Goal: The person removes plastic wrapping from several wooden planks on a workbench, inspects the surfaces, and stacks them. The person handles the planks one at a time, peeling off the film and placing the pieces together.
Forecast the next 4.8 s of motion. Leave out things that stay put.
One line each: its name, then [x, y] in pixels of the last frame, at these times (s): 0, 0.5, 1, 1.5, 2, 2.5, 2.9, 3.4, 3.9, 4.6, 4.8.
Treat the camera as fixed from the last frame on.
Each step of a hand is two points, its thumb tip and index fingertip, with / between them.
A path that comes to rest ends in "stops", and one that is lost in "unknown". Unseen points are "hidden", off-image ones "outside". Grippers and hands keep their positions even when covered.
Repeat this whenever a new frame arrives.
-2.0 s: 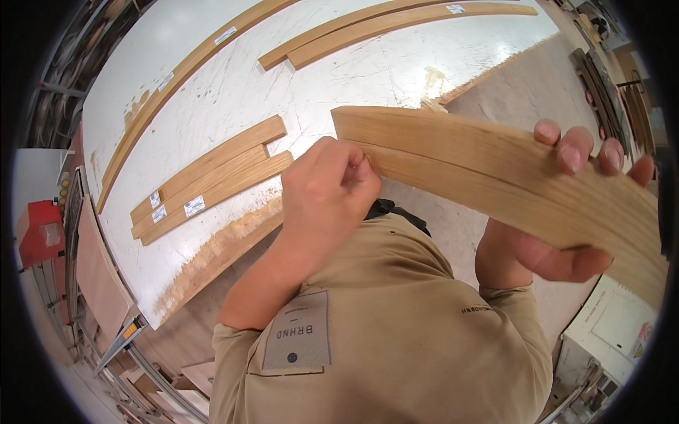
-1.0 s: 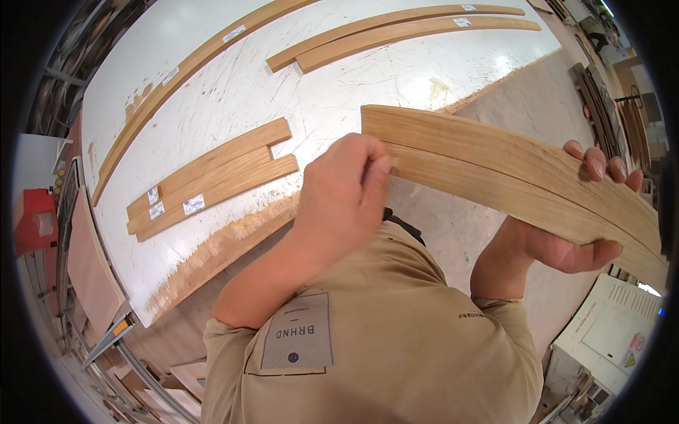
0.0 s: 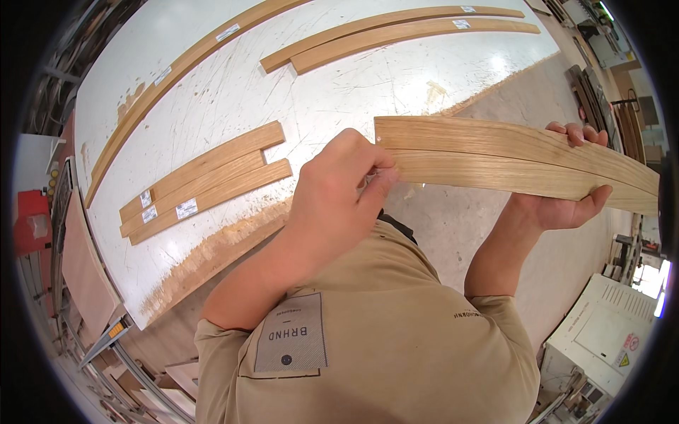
pair of short wooden planks: [536, 160] [524, 149] [527, 156] [534, 165] [558, 241] [551, 256] [552, 235] [557, 215] [552, 210] [553, 212] [552, 219]
small clear film scrap: [384, 178] [373, 171] [328, 185] [352, 158] [432, 138] [429, 132] [428, 127] hidden hidden hidden hidden
small clear film scrap: hidden hidden hidden hidden hidden hidden hidden [476, 192] [452, 169] [433, 161] [425, 139]
left hand: [390, 173]/[385, 167] [358, 163]/[363, 173] [311, 174]/[316, 169] [355, 169]/[348, 163] [421, 152]/[428, 150] [425, 131]/[430, 129] [422, 136]/[423, 130] [477, 190]/[475, 180] [449, 177]/[442, 179] [420, 157]/[419, 152] [418, 129]/[417, 130]
right hand: [607, 194]/[602, 136] [582, 159]/[569, 122] [580, 162]/[572, 130] [590, 180]/[584, 141] [591, 267]/[599, 237] [582, 277]/[591, 250] [584, 251]/[590, 223] [595, 236]/[600, 200] [597, 234]/[603, 193] [590, 236]/[596, 207] [588, 241]/[594, 212]

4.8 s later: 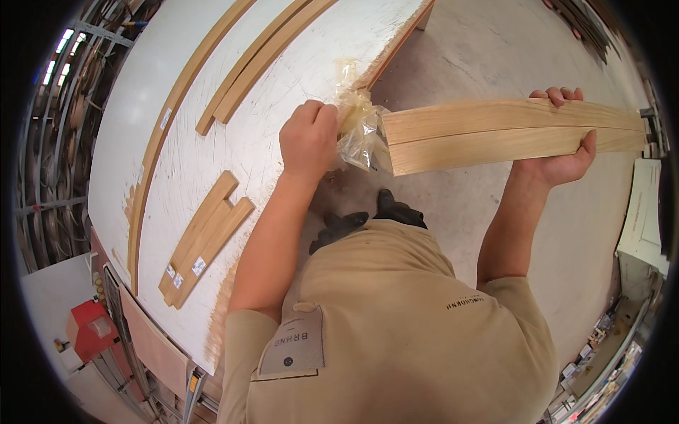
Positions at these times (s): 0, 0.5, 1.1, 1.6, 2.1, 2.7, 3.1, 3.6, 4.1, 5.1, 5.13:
pair of short wooden planks: [530, 128] [543, 148] [543, 144] [538, 135] [530, 137] [510, 123] [447, 109] [389, 142] [364, 165] [376, 170] [377, 170]
small clear film scrap: [344, 119] [348, 104] [349, 101] [352, 103] [339, 112] hidden hidden hidden hidden hidden hidden
left hand: [332, 114]/[330, 115] [342, 98]/[341, 97] [345, 99]/[345, 98] [353, 115]/[349, 98] [329, 102]/[327, 100] [331, 142]/[336, 124] [337, 162]/[349, 147] [314, 160]/[313, 140] [322, 165]/[326, 147] [284, 210]/[272, 184] [284, 210]/[272, 185]
right hand: [590, 134]/[579, 94] [596, 157]/[590, 117] [592, 148]/[584, 107] [586, 136]/[578, 96] [582, 135]/[570, 92] [568, 117]/[552, 72] [518, 97]/[498, 59] [456, 145]/[421, 117] [379, 193]/[352, 123] [394, 185]/[356, 141] [394, 186]/[356, 142]

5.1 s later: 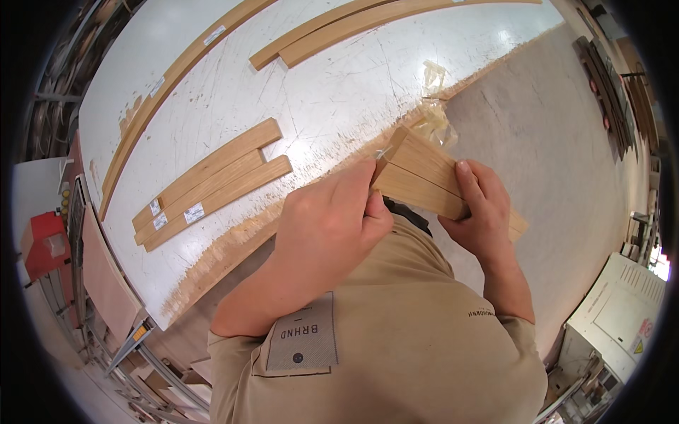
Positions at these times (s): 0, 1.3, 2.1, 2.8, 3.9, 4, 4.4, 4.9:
pair of short wooden planks: [451, 188] [446, 195] [451, 227] [444, 230] [450, 211] [448, 206] [440, 203] [463, 179]
clear film strip: hidden [374, 180] [398, 183] [393, 182] [422, 136] [416, 121] [398, 101] [441, 149]
left hand: [367, 196]/[370, 164] [348, 167]/[357, 176] [399, 208]/[405, 149] [380, 176]/[372, 170] [390, 149]/[403, 141] [383, 134]/[393, 118] [385, 117]/[386, 99] [405, 165]/[419, 162]
right hand: [450, 205]/[456, 157] [435, 221]/[442, 159] [452, 257]/[406, 206] [447, 267]/[407, 232] [458, 238]/[412, 165] [456, 230]/[410, 164] [444, 223]/[403, 164] [468, 201]/[435, 141]

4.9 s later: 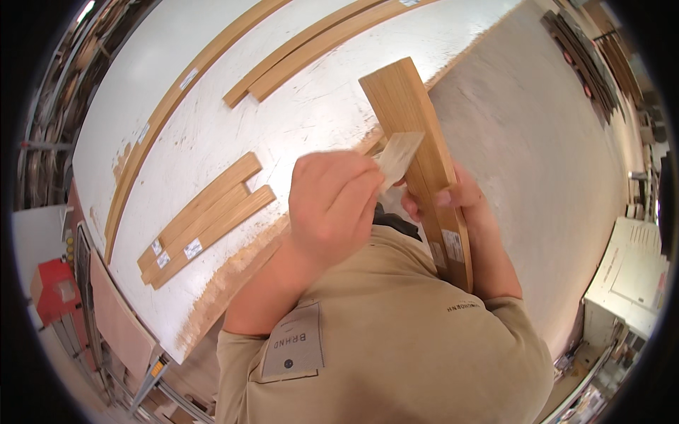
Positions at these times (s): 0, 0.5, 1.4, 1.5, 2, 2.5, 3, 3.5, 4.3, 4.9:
pair of short wooden planks: [430, 180] [480, 165] [506, 179] [506, 181] [505, 192] [506, 169] [335, 120] [196, 207] [177, 257] [182, 250]
clear film strip: [397, 157] [431, 209] [392, 156] [402, 145] [389, 131] [355, 153] hidden hidden hidden hidden
left hand: [367, 178]/[375, 174] [362, 235]/[375, 232] [400, 141]/[397, 126] [405, 140]/[403, 121] [387, 130]/[381, 105] [352, 130]/[344, 116] [397, 190]/[399, 170] [228, 215]/[235, 196] [189, 256]/[207, 253] [171, 268]/[158, 264]
right hand: [435, 200]/[399, 148] [493, 149]/[459, 119] [527, 161]/[502, 136] [526, 166]/[503, 139] [524, 179]/[501, 149] [531, 154]/[494, 118] [318, 104]/[286, 82] [258, 238]/[209, 178] [216, 248]/[176, 231] [218, 241]/[182, 226]

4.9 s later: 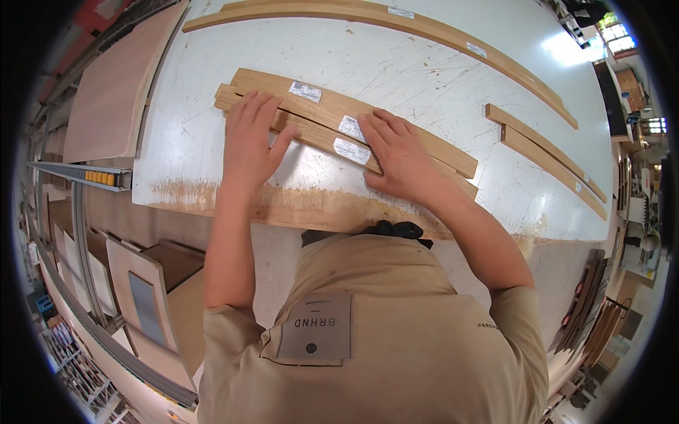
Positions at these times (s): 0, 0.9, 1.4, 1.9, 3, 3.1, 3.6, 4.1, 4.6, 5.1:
single short wooden plank: [361, 109] [371, 96] [362, 108] [351, 137] [394, 151] stops
pair of long wooden planks: [440, 32] [440, 32] [440, 32] [440, 32] [426, 33] [422, 34] [446, 38] [490, 202] [469, 239] [433, 236]
left hand: [290, 125]/[279, 103] [299, 134]/[287, 103] [265, 136]/[261, 125] [282, 128]/[276, 111] [256, 111]/[245, 89] [250, 101]/[240, 83] [292, 78]/[285, 63] [381, 150]/[361, 147] [439, 238]/[448, 212] [207, 122]/[211, 86]
right hand: [372, 169]/[364, 118] [426, 125]/[421, 100] [435, 162]/[434, 135] [420, 182]/[415, 156] [445, 54]/[434, 23] [445, 53]/[435, 23] [497, 82]/[498, 45] [497, 253]/[511, 191] [486, 295]/[512, 258] [486, 309]/[506, 285]

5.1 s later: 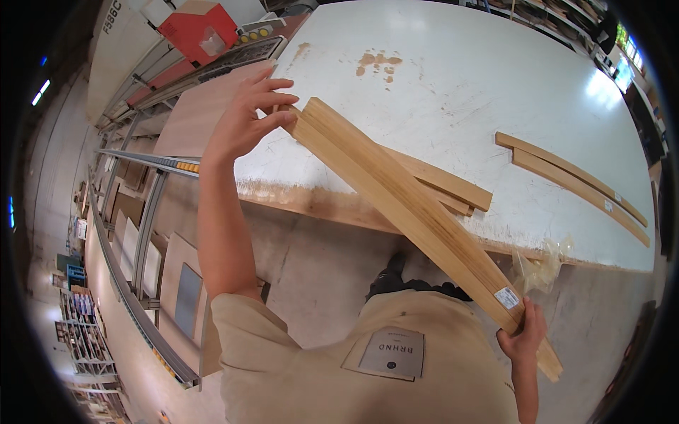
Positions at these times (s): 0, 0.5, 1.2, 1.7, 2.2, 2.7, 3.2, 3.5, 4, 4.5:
pair of long wooden planks: [451, 246] [455, 254] [453, 273] [493, 276] [568, 288] [588, 321] [566, 381] [535, 413] [550, 422] [571, 393]
long clear film strip: [289, 114] [327, 119] [361, 163] [480, 212] [576, 292] [573, 374] [572, 330] [544, 267] [541, 248] [537, 236]
left hand: [288, 117]/[292, 102] [325, 121]/[324, 119] [358, 187]/[356, 183] [476, 278]/[483, 276] [523, 379]/[532, 382] outside [583, 283]/[582, 285] [553, 261]/[555, 254] [543, 246]/[545, 232] [532, 233]/[534, 230]
right hand: [508, 330]/[527, 298] [503, 337]/[523, 310] [487, 349]/[512, 334] [486, 342]/[519, 319] [516, 333]/[552, 309] [541, 331]/[569, 324] [526, 385]/[542, 396] [496, 409]/[511, 420] outside/[539, 394] [528, 410]/[545, 373]

